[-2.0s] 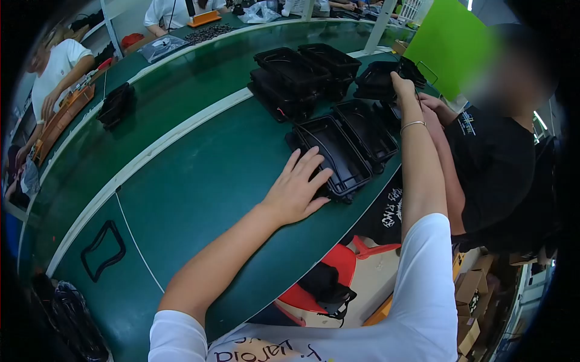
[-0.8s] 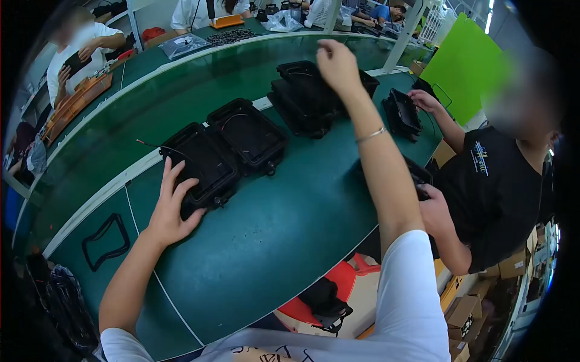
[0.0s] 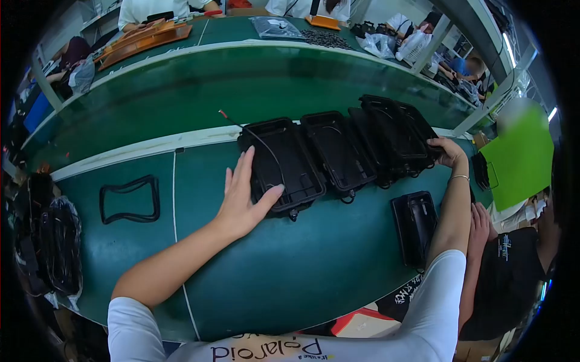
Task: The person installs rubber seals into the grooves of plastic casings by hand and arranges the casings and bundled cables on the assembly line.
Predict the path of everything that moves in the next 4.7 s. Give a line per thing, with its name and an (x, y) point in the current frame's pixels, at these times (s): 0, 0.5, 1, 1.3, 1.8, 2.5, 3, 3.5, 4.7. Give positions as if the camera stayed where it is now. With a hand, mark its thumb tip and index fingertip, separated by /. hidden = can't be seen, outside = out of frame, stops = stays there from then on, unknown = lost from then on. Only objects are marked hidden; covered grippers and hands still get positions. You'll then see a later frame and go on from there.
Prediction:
black plastic casing with cable: (281, 165) (159, 195) (155, 200) (167, 203) (189, 209) stops
black plastic casing with cable: (415, 226) (415, 226) (422, 221) (408, 231) (280, 320) (130, 297) (123, 310) (140, 303) (146, 299)
short stack of black casings: (338, 151) (199, 200) (193, 241) stops
stack of black casings: (385, 138) (273, 173) (283, 216) stops
stack of black casings: (420, 134) (341, 172) (354, 215) stops
black rubber seal: (130, 200) (130, 200) (130, 200) (130, 200) (130, 200) (130, 200) (130, 200) (119, 199) (97, 262)
left hand: (277, 192)/(251, 147) (151, 219)/(140, 175) (139, 216)/(136, 177) (149, 211)/(148, 173) (177, 213)/(163, 183) (143, 338)/(131, 323) (121, 352)/(97, 324) (106, 287)/(108, 273) (30, 233)/(43, 209)
right hand: (427, 140)/(423, 138) (373, 159)/(365, 149) (409, 221)/(424, 210) (401, 237)/(407, 225) (276, 343)/(274, 328) (140, 300)/(133, 289) (146, 349)/(135, 320) (111, 218)/(115, 210) (20, 243)/(26, 223)

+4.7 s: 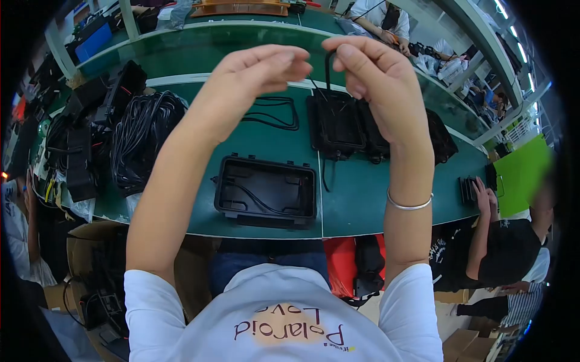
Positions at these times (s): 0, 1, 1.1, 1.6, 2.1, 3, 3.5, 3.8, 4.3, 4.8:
black plastic casing with cable: (337, 122) (360, 100) (377, 101) (330, 99) stops
black plastic casing: hidden (350, 121) (365, 121) (380, 137) (380, 137) hidden hidden hidden hidden hidden
stack of black casings: (412, 129) (412, 129) (412, 129) (412, 129) (401, 127) (378, 112) stops
stack of black casings: (440, 138) (440, 138) (440, 138) (440, 138) (433, 134) (412, 119) stops
black rubber seal: (328, 113) (294, 163) (282, 155) (383, 172) (366, 154) (334, 156) (314, 157) (297, 207) (268, 187) (268, 187)
left hand: (286, 55)/(303, 54) (226, 113)/(248, 113) (231, 114)/(252, 114) (378, 112)/(378, 123) (381, 114)/(374, 122) (319, 104)/(323, 103) (279, 130)/(288, 131) (220, 196)/(230, 180) (226, 158)/(225, 157) (228, 162)/(228, 155)
right hand: (343, 50)/(325, 46) (358, 137)/(360, 123) (374, 136)/(377, 123) (439, 124)/(442, 116) (450, 143)/(439, 137) (345, 154)/(334, 141) (352, 159)/(343, 146) (359, 203)/(356, 192) (311, 166)/(313, 171) (317, 174)/(322, 175)

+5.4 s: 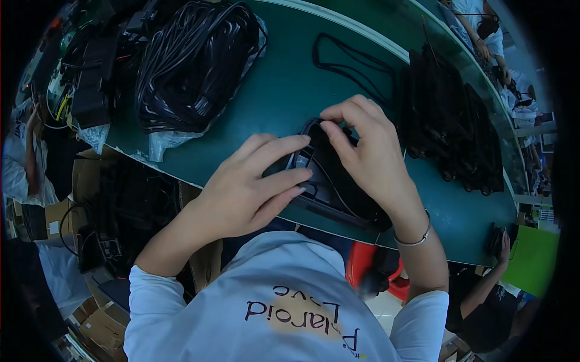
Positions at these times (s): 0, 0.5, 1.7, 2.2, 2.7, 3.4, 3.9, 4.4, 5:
black plastic casing with cable: (337, 178) (336, 179) (345, 170) (346, 171) (347, 170) (346, 171) (334, 175) (332, 175) (340, 175)
left hand: (296, 191)/(304, 174) (288, 200)/(292, 187) (270, 179)/(292, 172) (272, 185)/(289, 175) (281, 189)/(289, 179) (278, 190)/(284, 180) (282, 198)/(294, 178) (286, 167)/(303, 144) (284, 165)/(300, 146)
right hand: (327, 127)/(330, 120) (321, 122)/(321, 115) (313, 196)/(313, 188) (306, 199)/(306, 190) (301, 208)/(293, 192) (308, 211)/(297, 191) (345, 154)/(330, 128) (348, 150)/(337, 121) (339, 133)/(344, 125)

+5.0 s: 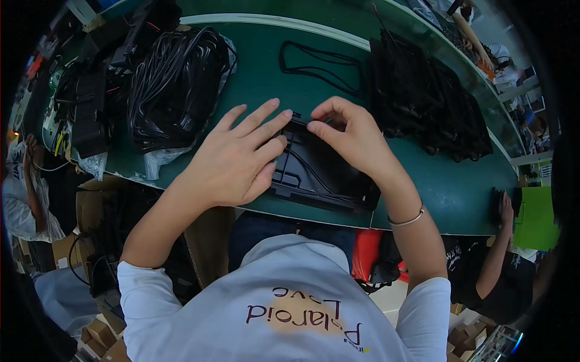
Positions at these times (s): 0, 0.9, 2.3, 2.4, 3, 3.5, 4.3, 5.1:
black plastic casing with cable: (322, 167) (333, 173) (312, 176) (324, 171) (322, 189) (323, 185) (328, 180) (335, 180)
black rubber seal: (322, 163) (333, 167) (313, 170) (324, 168) (323, 185) (325, 181) (328, 175) (336, 176)
left hand: (264, 164)/(276, 144) (289, 169)/(308, 142) (319, 257)/(309, 214) (292, 225)/(302, 202) (272, 195)/(277, 179) (270, 194)/(275, 180) (279, 168)/(287, 151) (271, 167)/(285, 157)
right hand: (310, 127)/(314, 119) (335, 140)/(334, 140) (340, 163)/(339, 134) (353, 150)/(342, 124) (290, 148)/(286, 140) (300, 151)/(287, 144) (323, 134)/(322, 120) (308, 116)/(306, 118)

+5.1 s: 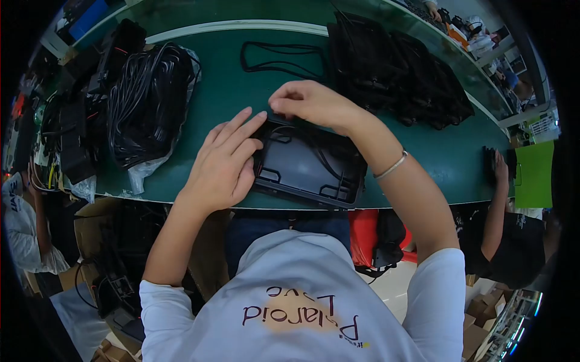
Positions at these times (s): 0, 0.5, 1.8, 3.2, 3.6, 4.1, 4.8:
black plastic casing with cable: (367, 50) (367, 50) (367, 50) (302, 165) (308, 184) (295, 181) (298, 167)
black plastic casing with cable: (308, 165) (303, 170) outside outside stops
left hand: (242, 162)/(254, 150) (282, 177)/(291, 121) outside (289, 236)/(307, 220) (273, 247)/(284, 214) (282, 235)/(296, 210) (264, 218)/(289, 196)
right hand: (271, 107)/(272, 111) (302, 152)/(293, 121) (390, 190)/(392, 175) (376, 187)/(374, 175) (355, 105)/(348, 89) (323, 166)/(316, 156) (328, 136)/(323, 127)

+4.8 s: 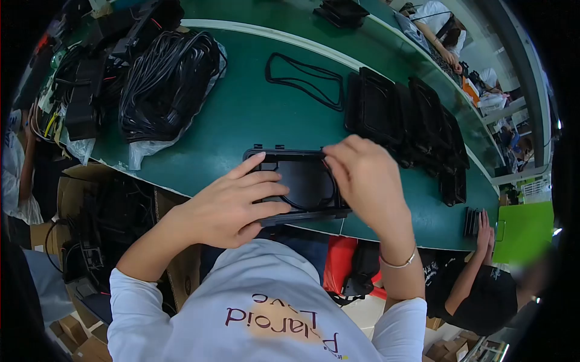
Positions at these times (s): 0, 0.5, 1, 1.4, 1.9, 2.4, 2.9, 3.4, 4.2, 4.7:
black rubber seal: (304, 81) (300, 71) (365, 29) (353, 31) (366, 97) (302, 185) (302, 182) (288, 182) stops
left hand: (255, 224)/(283, 209) (238, 164)/(246, 145) (283, 19)/outside (354, 8)/(357, 0) (311, 52)/(323, 37) (256, 178)/(255, 172) (251, 158)/(246, 152) (251, 176)/(242, 155) (245, 177)/(245, 158) (249, 177)/(241, 164)
right hand: (333, 161)/(331, 152) (282, 75)/(285, 74) outside (384, 4)/(372, 9) (427, 145)/(424, 129) (368, 170)/(366, 171) (347, 150)/(349, 154) (275, 157)/(264, 147) (270, 160)/(258, 147) (252, 154)/(256, 150)

